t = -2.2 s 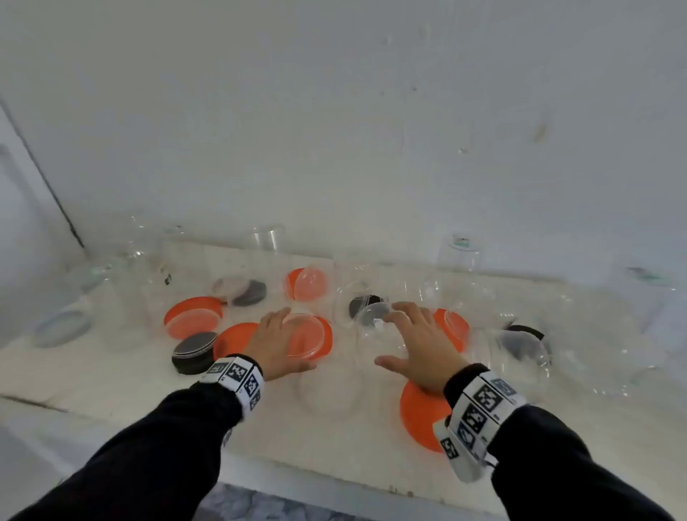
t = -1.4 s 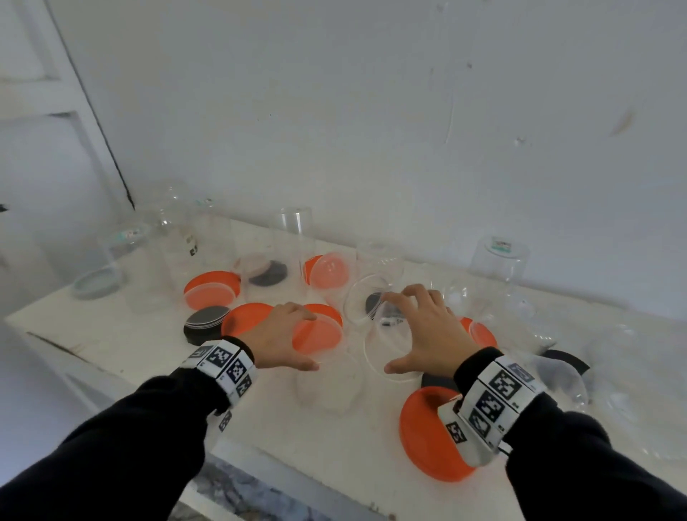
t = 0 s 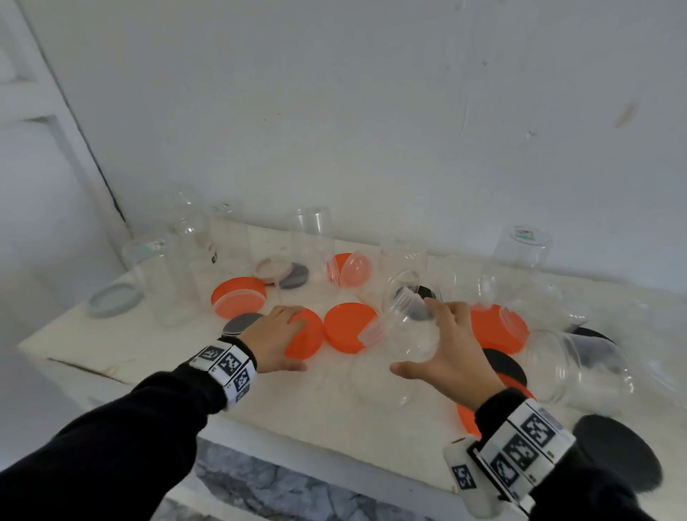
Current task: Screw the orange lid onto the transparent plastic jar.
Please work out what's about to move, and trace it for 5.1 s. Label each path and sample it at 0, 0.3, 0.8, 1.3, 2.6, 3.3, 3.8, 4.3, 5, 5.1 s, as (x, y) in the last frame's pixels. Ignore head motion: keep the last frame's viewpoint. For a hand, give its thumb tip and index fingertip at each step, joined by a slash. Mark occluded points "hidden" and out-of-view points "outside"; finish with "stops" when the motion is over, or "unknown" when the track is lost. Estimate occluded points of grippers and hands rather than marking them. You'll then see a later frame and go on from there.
short clear plastic jar: (401, 332) (386, 340) (357, 344) (306, 345) (309, 357) (300, 367) (305, 365) (304, 368) (309, 374) (309, 376)
orange screw lid: (299, 332) (297, 332) (280, 336) (221, 327) (301, 331) (289, 341) (294, 340) (293, 344) (299, 347) (299, 349)
left hand: (310, 365)/(311, 316) (307, 363)/(302, 313) (289, 367)/(284, 310) (232, 361)/(236, 300) (306, 373)/(286, 298) (308, 376)/(295, 314) (309, 378)/(295, 322) (302, 381)/(298, 317) (308, 388)/(296, 330) (307, 388)/(295, 330)
right hand: (389, 366)/(418, 297) (375, 380)/(403, 307) (339, 378)/(379, 315) (294, 379)/(328, 322) (300, 379)/(329, 306) (311, 365)/(260, 324) (295, 370)/(273, 316) (309, 372)/(262, 326) (285, 377)/(286, 321) (277, 375)/(292, 320)

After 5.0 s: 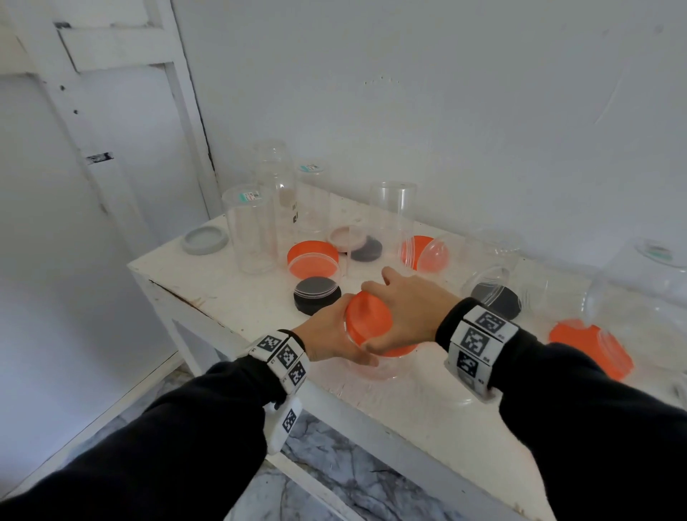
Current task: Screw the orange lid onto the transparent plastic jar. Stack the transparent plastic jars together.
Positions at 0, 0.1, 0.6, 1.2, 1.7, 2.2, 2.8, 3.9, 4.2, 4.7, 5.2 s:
short clear plastic jar: (378, 350) (378, 353) (378, 352) (380, 355) (377, 358) (375, 361) (454, 279) (456, 201) (446, 217) (438, 221) (437, 224)
orange screw lid: (379, 322) (379, 325) (380, 324) (380, 330) (377, 330) (374, 333) (485, 282) (463, 183) (451, 199) (441, 202) (442, 203)
left hand: (379, 365)/(369, 305) (378, 364)/(368, 304) (381, 365)/(367, 303) (383, 370)/(369, 303) (377, 373)/(370, 306) (371, 377)/(370, 309) (383, 260)/(386, 237) (398, 266)/(394, 225) stops
right hand: (358, 348)/(364, 294) (352, 344)/(370, 294) (359, 348)/(362, 292) (381, 359)/(341, 305) (357, 358)/(344, 299) (347, 347)/(356, 292) (448, 299)/(500, 232) (446, 199)/(458, 159) (438, 215)/(440, 180) (429, 212)/(430, 185) (456, 210)/(460, 173)

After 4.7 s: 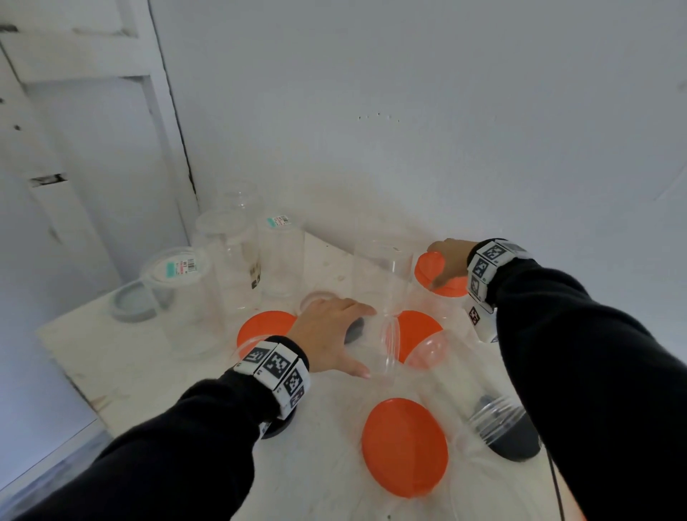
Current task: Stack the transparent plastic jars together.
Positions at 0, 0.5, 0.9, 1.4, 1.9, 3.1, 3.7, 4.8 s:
tall clear plastic jar: (467, 385) (467, 385) (467, 385) (480, 385) (556, 432) outside outside outside
clear plastic lid: hidden outside outside outside outside (370, 451) (410, 481) outside
left hand: (373, 373)/(374, 310) (374, 376)/(373, 310) (373, 381)/(375, 306) (397, 457)/(409, 413) outside outside/(400, 423) outside/(425, 450) outside/(471, 460)
right hand: (426, 285)/(431, 246) (458, 318)/(469, 260) (450, 413)/(490, 355) (471, 433)/(525, 367) outside/(653, 442) outside/(493, 515) outside outside

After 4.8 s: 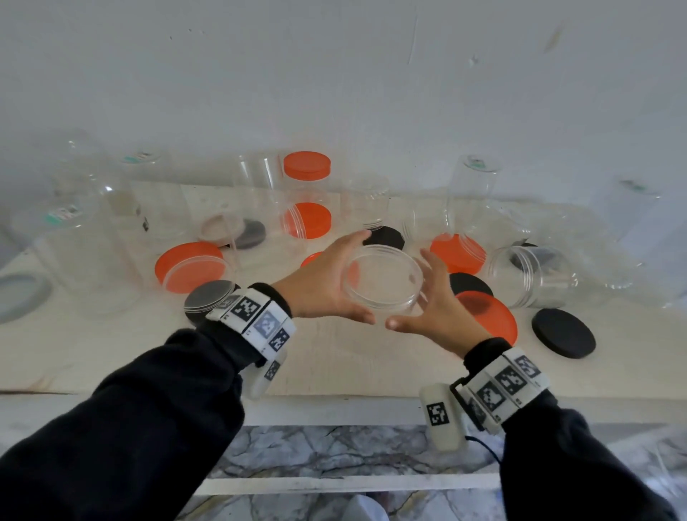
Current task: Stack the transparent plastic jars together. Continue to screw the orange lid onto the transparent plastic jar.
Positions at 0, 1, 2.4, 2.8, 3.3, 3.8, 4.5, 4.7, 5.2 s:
tall clear plastic jar: (383, 290) (373, 306) (377, 312) (375, 311) (370, 291) (368, 182) (313, 115) (294, 107) (261, 130)
clear plastic lid: (382, 276) (376, 275) (378, 281) (376, 281) (371, 272) (396, 167) (334, 104) (310, 99) (277, 117)
left hand: (378, 320)/(366, 233) (381, 316)/(367, 258) (382, 319)/(369, 255) (381, 320)/(370, 260) (365, 313)/(361, 248) (291, 229)/(276, 188) (293, 242)/(273, 196) (294, 238)/(273, 194) (291, 241)/(269, 199)
right hand: (375, 322)/(415, 248) (345, 296)/(358, 249) (360, 308)/(344, 256) (358, 308)/(350, 258) (353, 301)/(346, 243) (371, 193)/(390, 129) (315, 119)/(335, 76) (292, 118)/(309, 74) (271, 140)/(266, 93)

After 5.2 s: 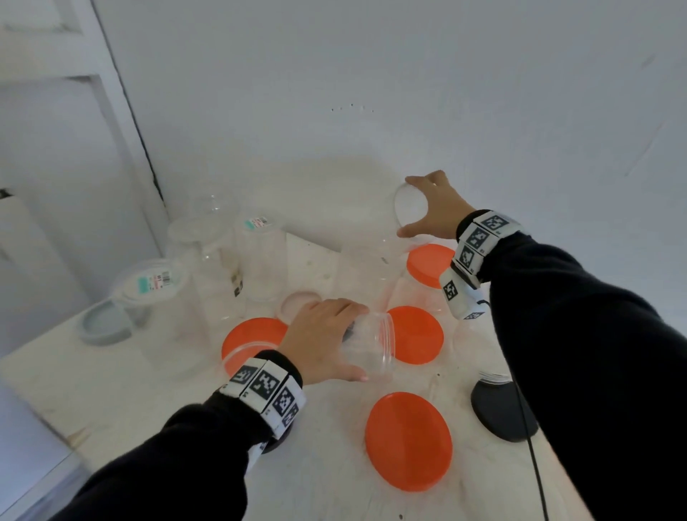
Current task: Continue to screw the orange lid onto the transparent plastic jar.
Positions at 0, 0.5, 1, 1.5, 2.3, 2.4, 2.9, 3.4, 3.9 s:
tall clear plastic jar: (389, 217) (427, 255) (450, 280) (451, 282) (456, 280) stops
clear plastic lid: (412, 208) (441, 237) (461, 256) stops
short clear plastic jar: (485, 347) (485, 347) (485, 347) (485, 347) (485, 347) (485, 347) (500, 364) (497, 354) (512, 377)
left hand: (372, 374)/(367, 306) (372, 373)/(368, 306) (372, 374)/(368, 305) (372, 374)/(369, 305) (374, 376)/(370, 305) (374, 377)/(371, 306) (389, 394)/(383, 298) (419, 493)/(451, 415) (412, 503)/(449, 420)
right hand: (395, 234)/(408, 180) (435, 270)/(422, 217) (451, 278)/(440, 232) (453, 267)/(447, 239) (504, 377)/(484, 310) (504, 379)/(486, 308) (492, 381)/(475, 310) (492, 384)/(475, 300) (501, 415)/(521, 321)

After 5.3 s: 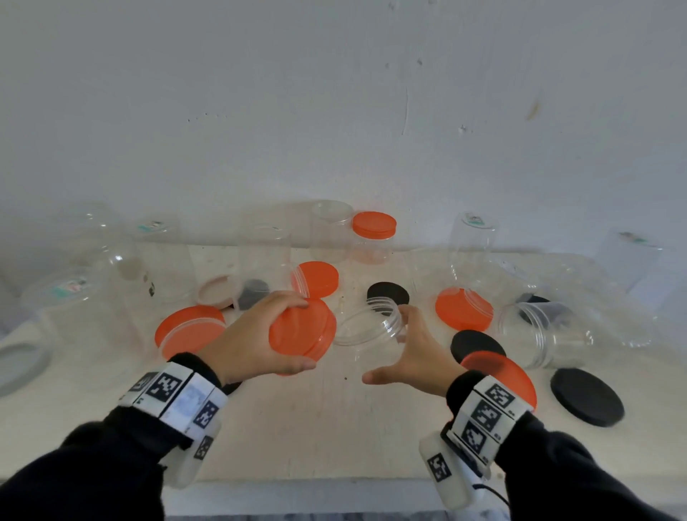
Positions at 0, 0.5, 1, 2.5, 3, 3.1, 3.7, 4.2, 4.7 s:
short clear plastic jar: (369, 335) (358, 357) (356, 365) (345, 382) stops
orange screw lid: (303, 330) (309, 337) (332, 343) (346, 352) stops
left hand: (317, 367)/(316, 303) (324, 380)/(321, 308) (340, 385)/(342, 314) (339, 398)/(331, 323) (336, 392)/(340, 322) (337, 392)/(338, 323) (335, 394)/(336, 331) (337, 392)/(330, 327) (341, 396)/(332, 327)
right hand: (360, 375)/(391, 307) (346, 389)/(378, 324) (344, 399)/(367, 336) (332, 384)/(307, 311) (348, 383)/(303, 328) (338, 383)/(303, 325) (315, 374)/(324, 323) (306, 367)/(336, 320) (319, 381)/(326, 317)

